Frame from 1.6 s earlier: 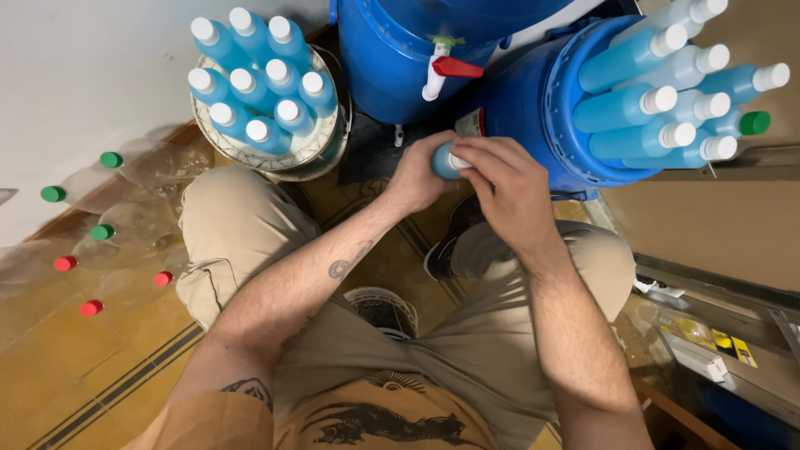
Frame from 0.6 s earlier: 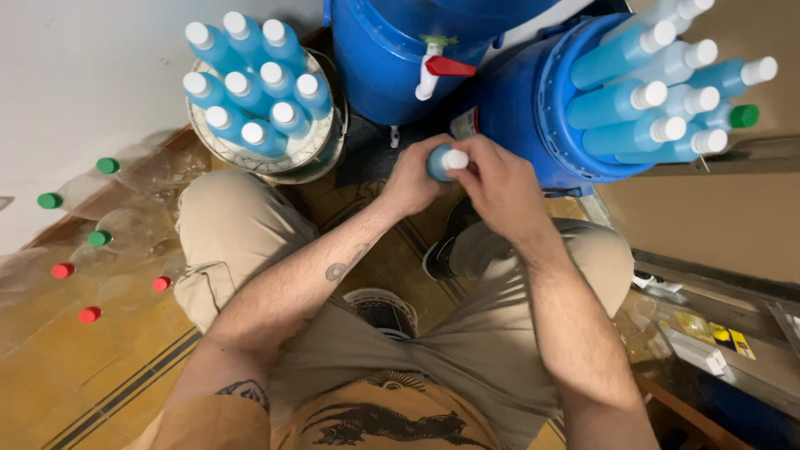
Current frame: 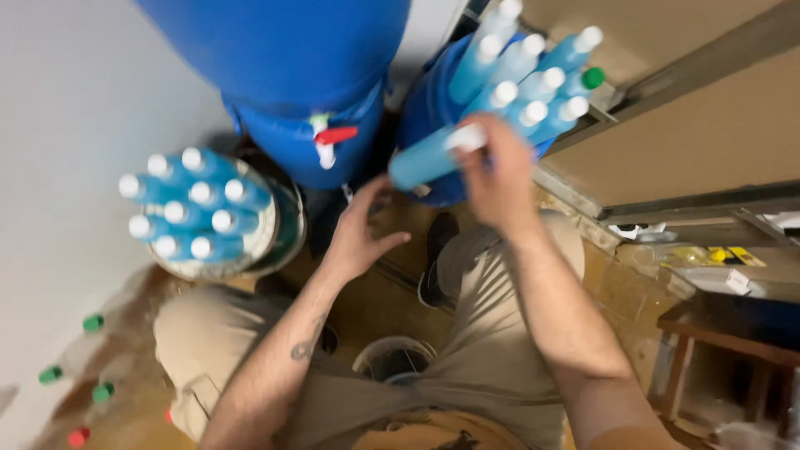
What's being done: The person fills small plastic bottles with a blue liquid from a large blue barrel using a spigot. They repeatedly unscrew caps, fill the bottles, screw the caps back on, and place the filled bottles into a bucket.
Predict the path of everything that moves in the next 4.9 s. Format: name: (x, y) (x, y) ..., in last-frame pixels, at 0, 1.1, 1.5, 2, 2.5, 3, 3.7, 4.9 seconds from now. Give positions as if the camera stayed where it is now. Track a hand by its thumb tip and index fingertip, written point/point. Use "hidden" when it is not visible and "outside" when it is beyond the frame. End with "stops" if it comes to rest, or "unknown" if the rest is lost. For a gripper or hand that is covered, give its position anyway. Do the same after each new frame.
small plastic bottle: (431, 156) (544, 46) (546, 41) (548, 34) stops
small plastic bottle: (495, 29) (495, 29) (491, 36) (417, 139) (364, 208) (369, 202) (370, 200) (334, 177)
white screw cap: (470, 138) (559, 23) (563, 20) (568, 15) (568, 15) (568, 15) (568, 15) hidden
white screw cap: (510, 8) (510, 8) (505, 19) (466, 131) (355, 190) (351, 186) (357, 181) hidden
left hand: (408, 238)/(392, 179) (393, 229)/(398, 214) (394, 231)/(398, 216) (394, 219)/(353, 160) (393, 225)/(381, 205) (396, 215)/(381, 190) (393, 218)/(375, 186) (364, 180)/(342, 167)
right hand: (456, 143)/(461, 125) (542, 26)/(567, 19) (494, 36)/(494, 19) (438, 122)/(468, 141) (359, 199)/(345, 181) (353, 188)/(346, 172) (350, 184)/(343, 176) (347, 146)/(360, 141)

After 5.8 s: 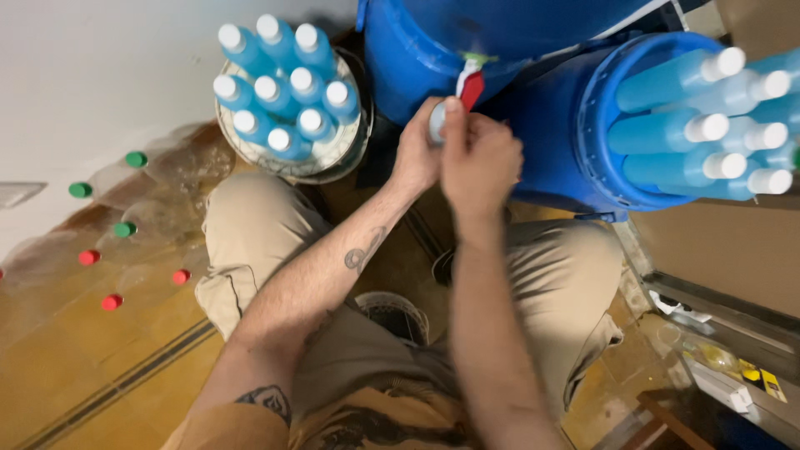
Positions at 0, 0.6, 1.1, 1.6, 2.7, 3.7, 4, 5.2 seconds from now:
red spigot handle: (471, 90) (471, 90) (471, 90) (471, 90) (483, 102) (473, 108) stops
left hand: (466, 134)/(455, 109) (475, 140)/(465, 104) (470, 136)/(453, 96) (438, 145)/(447, 88) (483, 123)/(516, 77) (475, 133)/(512, 96) (472, 127)/(516, 91) (461, 124)/(508, 93)
right hand: (450, 98)/(449, 130) (434, 167)/(459, 124) (441, 147)/(445, 146) (485, 126)/(444, 140) (512, 119)/(448, 134) (508, 118)/(448, 134) (509, 114)/(443, 129) (508, 114)/(440, 127)

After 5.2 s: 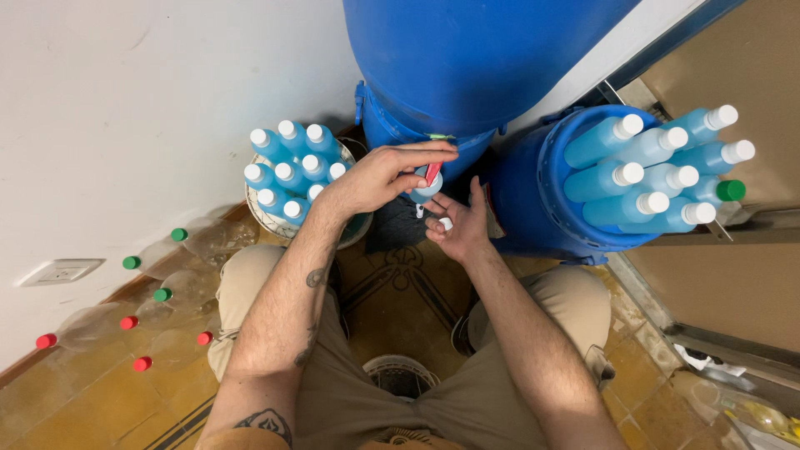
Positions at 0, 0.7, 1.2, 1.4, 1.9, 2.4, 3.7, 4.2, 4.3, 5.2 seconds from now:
small plastic bottle: (426, 186) (424, 185) (425, 186) (425, 185) (425, 185) (426, 184) (424, 242) (426, 276) (434, 294) (739, 83)
white screw cap: (445, 224) (444, 224) (447, 223) (446, 223) (448, 221) (444, 223) (436, 235) (440, 284) (451, 302) outside
red spigot handle: (434, 171) (430, 173) (434, 171) (449, 167) (454, 153) (445, 154) stops
left hand: (429, 182)/(460, 155) (427, 186)/(457, 160) (433, 186)/(457, 159) (459, 179)/(457, 153) (475, 157)/(453, 143) (440, 194)/(428, 154) (440, 257)/(440, 214) (443, 282)/(449, 239) (439, 299)/(453, 259) (402, 300)/(402, 282)
right hand: (479, 175)/(425, 191) (478, 176)/(425, 192) (480, 174)/(426, 191) (479, 174)/(427, 191) (480, 173)/(434, 198) (467, 175)/(436, 198) (451, 264)/(464, 257) (442, 279)/(441, 251) (441, 294)/(458, 279) (746, 57)/(764, 48)

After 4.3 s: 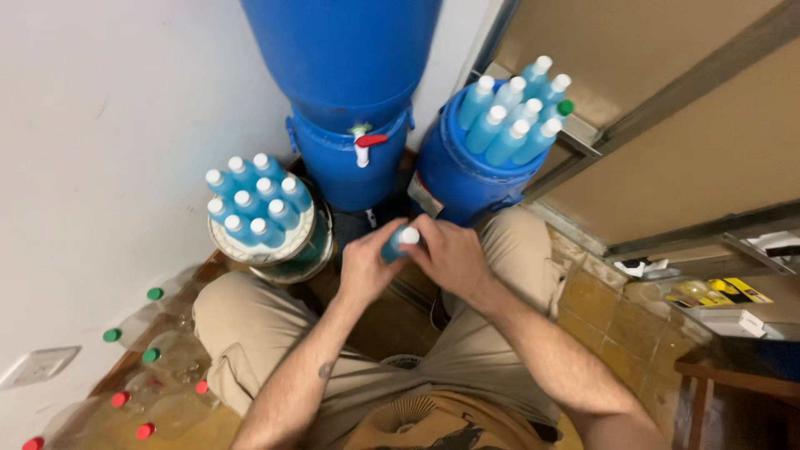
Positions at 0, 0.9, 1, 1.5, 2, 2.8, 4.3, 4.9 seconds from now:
small plastic bottle: (396, 244) (536, 33) (518, 49) (503, 77) stops
small plastic bottle: (508, 98) (508, 98) (508, 98) (508, 98) (507, 100) (386, 276) (378, 202) (365, 191)
white screw cap: (409, 236) (562, 9) (533, 21) (514, 55) (511, 68) stops
white screw cap: (516, 84) (516, 84) (516, 84) (516, 84) (522, 80) (383, 259) hidden hidden
left hand: (406, 260)/(405, 221) (380, 291)/(376, 276) (389, 288)/(384, 276) (386, 309)/(384, 295) (385, 307)/(384, 292) (396, 269)/(386, 241) (368, 169)/(364, 143) (367, 159)/(365, 167)
right hand: (403, 244)/(412, 231) (532, 23)/(541, 16) (507, 36)/(519, 29) (492, 62)/(519, 57) (497, 97)/(523, 83) (407, 284)/(388, 246) (368, 214)/(371, 191) (357, 200)/(359, 181)

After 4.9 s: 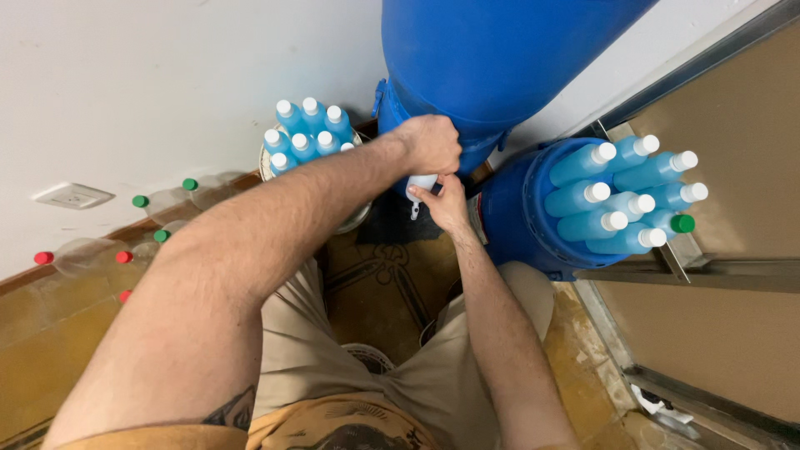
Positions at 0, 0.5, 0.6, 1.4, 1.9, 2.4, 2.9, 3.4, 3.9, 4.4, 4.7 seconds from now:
left hand: (440, 156)/(433, 163) (416, 186)/(414, 184) (380, 214)/(375, 211) (254, 255)/(251, 268) (249, 255)/(248, 268) (248, 255)/(248, 268) (247, 255)/(248, 269) (262, 248)/(256, 260) (379, 180)/(377, 180) (417, 160)/(445, 139) (431, 168)/(448, 144)

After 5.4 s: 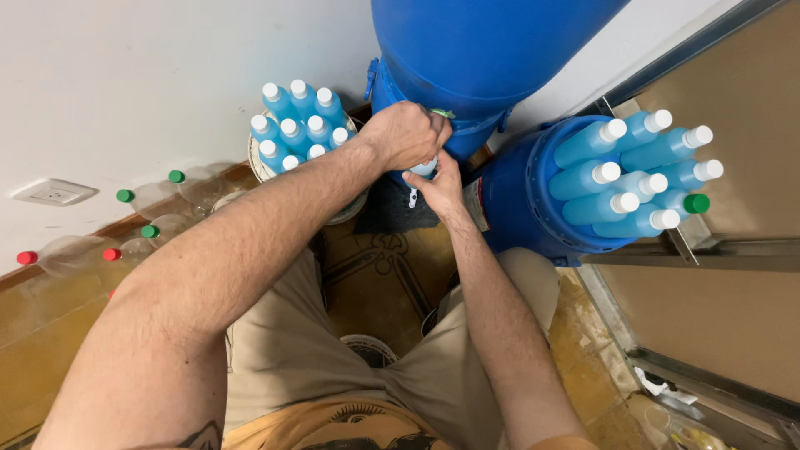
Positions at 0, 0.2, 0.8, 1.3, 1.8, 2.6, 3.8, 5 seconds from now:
small plastic bottle: (422, 166) (422, 165) (421, 165) (420, 167) (424, 170) (425, 166) (418, 157) (391, 187)
red spigot handle: hidden hidden hidden hidden hidden (449, 147) (444, 126) (444, 126)
left hand: (430, 148)/(438, 121) (428, 142)/(435, 121) (426, 147)/(422, 129) (428, 155)/(429, 120) (450, 146)/(430, 141) (459, 138)/(425, 132) (377, 197)/(393, 202) (400, 191)/(417, 135)
right hand: (401, 176)/(415, 154) (402, 176)/(415, 153) (402, 175)/(416, 157) (400, 174)/(415, 151) (404, 174)/(417, 150) (403, 176)/(415, 156) (399, 173)/(409, 146) (381, 208)/(379, 174)

